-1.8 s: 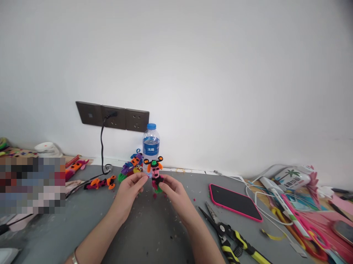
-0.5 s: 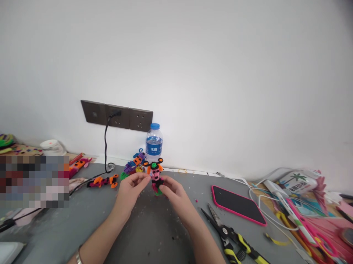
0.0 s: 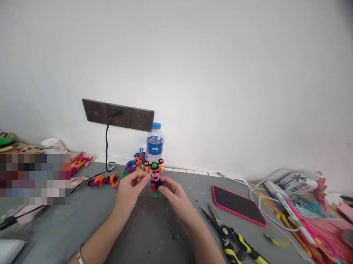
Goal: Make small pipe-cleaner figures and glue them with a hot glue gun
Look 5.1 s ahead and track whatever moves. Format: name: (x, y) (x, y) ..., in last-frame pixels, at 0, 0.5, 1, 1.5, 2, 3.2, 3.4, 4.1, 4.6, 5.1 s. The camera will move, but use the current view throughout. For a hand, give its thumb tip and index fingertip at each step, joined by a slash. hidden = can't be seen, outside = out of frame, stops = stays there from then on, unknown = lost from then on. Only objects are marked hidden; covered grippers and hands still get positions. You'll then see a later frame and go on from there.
pipe-cleaner figure with orange and black ears: (156, 177) (155, 178) (155, 177) (156, 176) (156, 176) (157, 175) (156, 176) (155, 178) (163, 173) (162, 176)
left hand: (149, 175)/(149, 179) (149, 175)/(148, 178) (145, 172)/(145, 173) (150, 174)/(148, 179) (149, 174)/(148, 180) (148, 173)/(147, 178) (148, 174)/(147, 178) (147, 176)/(147, 179) (144, 173)/(144, 177) (147, 177)/(148, 181)
right hand: (158, 186)/(153, 182) (157, 186)/(153, 184) (159, 183)/(155, 180) (159, 183)/(155, 180) (159, 183)/(154, 180) (160, 183)/(156, 179) (159, 183)/(156, 179) (159, 185)/(154, 181) (168, 180)/(163, 178) (168, 184)/(165, 180)

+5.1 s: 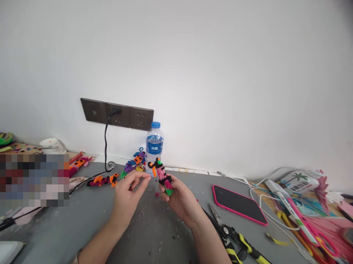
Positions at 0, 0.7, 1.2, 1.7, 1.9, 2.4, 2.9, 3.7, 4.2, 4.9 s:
pipe-cleaner figure with orange and black ears: (162, 176) (156, 179) (160, 176) (157, 178) (156, 179) (156, 180) (157, 177) (156, 178) stops
right hand: (168, 184)/(164, 180) (162, 186)/(160, 181) (166, 183)/(164, 180) (163, 186)/(161, 182) (162, 186)/(160, 182) (160, 187)/(160, 184) (161, 184)/(161, 179) (160, 186)/(159, 182) (159, 186)/(157, 182) (157, 187)/(156, 182)

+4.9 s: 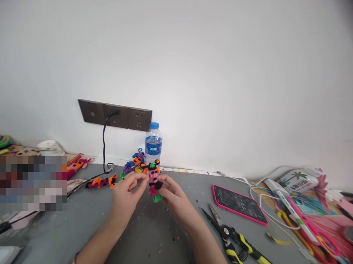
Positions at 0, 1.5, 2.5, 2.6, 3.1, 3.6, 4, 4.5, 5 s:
pipe-cleaner figure with orange and black ears: (154, 180) (159, 184) (160, 184) (160, 183) (161, 182) (160, 182) (159, 183) stops
left hand: (145, 178)/(146, 181) (148, 180)/(151, 182) (148, 181)/(153, 181) (149, 182)/(155, 182) (145, 179)/(152, 178) (153, 187)/(157, 179) (150, 185)/(155, 180) stops
right hand: (157, 188)/(156, 183) (167, 181)/(165, 180) (168, 180)/(166, 178) (168, 180)/(166, 179) (169, 178)/(166, 178) (169, 177)/(165, 178) (167, 178)/(163, 180) stops

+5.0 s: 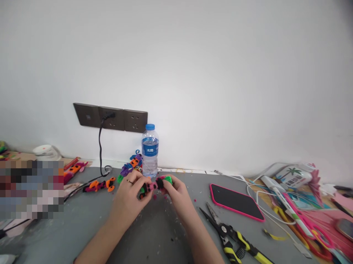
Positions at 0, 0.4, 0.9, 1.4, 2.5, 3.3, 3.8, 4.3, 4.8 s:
left hand: (147, 186)/(150, 183) (147, 186)/(149, 183) (146, 185)/(150, 182) (146, 186)/(150, 179) (147, 183)/(151, 173) (147, 184)/(151, 175) (147, 184)/(150, 183) (146, 185)/(150, 185) (149, 183)/(150, 169)

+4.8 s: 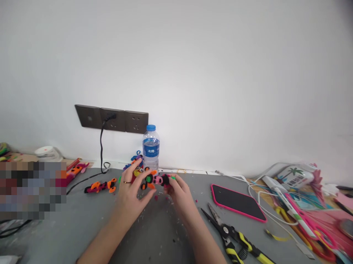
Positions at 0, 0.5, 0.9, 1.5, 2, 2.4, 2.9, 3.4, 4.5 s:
pipe-cleaner figure with orange and black ears: (159, 180) (172, 167) (176, 172) (187, 179) (179, 172) stops
green and blue pipe-cleaner figure: (120, 180) (120, 180) (120, 180) (121, 177) (121, 176) (106, 158) (121, 162) (154, 174) (151, 176)
left hand: (150, 184)/(152, 170) (148, 183)/(150, 168) (151, 188)/(156, 176) (120, 173)/(120, 173) (124, 176)/(123, 169) (113, 165)/(108, 161) (132, 169)/(122, 169) (154, 185)/(145, 170) (158, 185)/(154, 177)
right hand: (168, 176)/(167, 180) (171, 175)/(171, 174) (171, 180)/(172, 169) (185, 172)/(190, 169) (184, 173)/(189, 167) (187, 172)/(190, 167) (199, 168)/(200, 165) (183, 170)/(182, 174) (169, 177)/(169, 182)

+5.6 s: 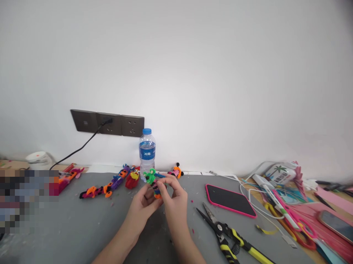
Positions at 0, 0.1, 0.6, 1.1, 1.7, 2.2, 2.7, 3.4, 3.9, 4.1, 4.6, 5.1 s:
green and blue pipe-cleaner figure: (155, 183) (155, 183) (146, 177) (142, 174) (149, 177) (163, 192) (165, 195) (163, 190) (159, 182) stops
left hand: (165, 197)/(162, 180) (165, 196)/(161, 179) (154, 187)/(150, 175) (150, 182)/(145, 174) (155, 189)/(150, 178) (166, 207)/(166, 191) (168, 211)/(168, 198) (165, 200)/(161, 189) (158, 192)/(153, 182) (158, 193)/(155, 181) (158, 193)/(153, 176) (158, 194)/(152, 173)
right hand: (160, 181)/(158, 186) (162, 181)/(158, 185) (181, 171)/(175, 177) (194, 197)/(196, 198) (190, 181)/(189, 185) (168, 183)/(168, 187) (169, 189)/(167, 193) (180, 174)/(177, 173) (168, 180)/(166, 181) (168, 179)/(167, 182) (169, 178)/(170, 174) (170, 177)/(172, 175)

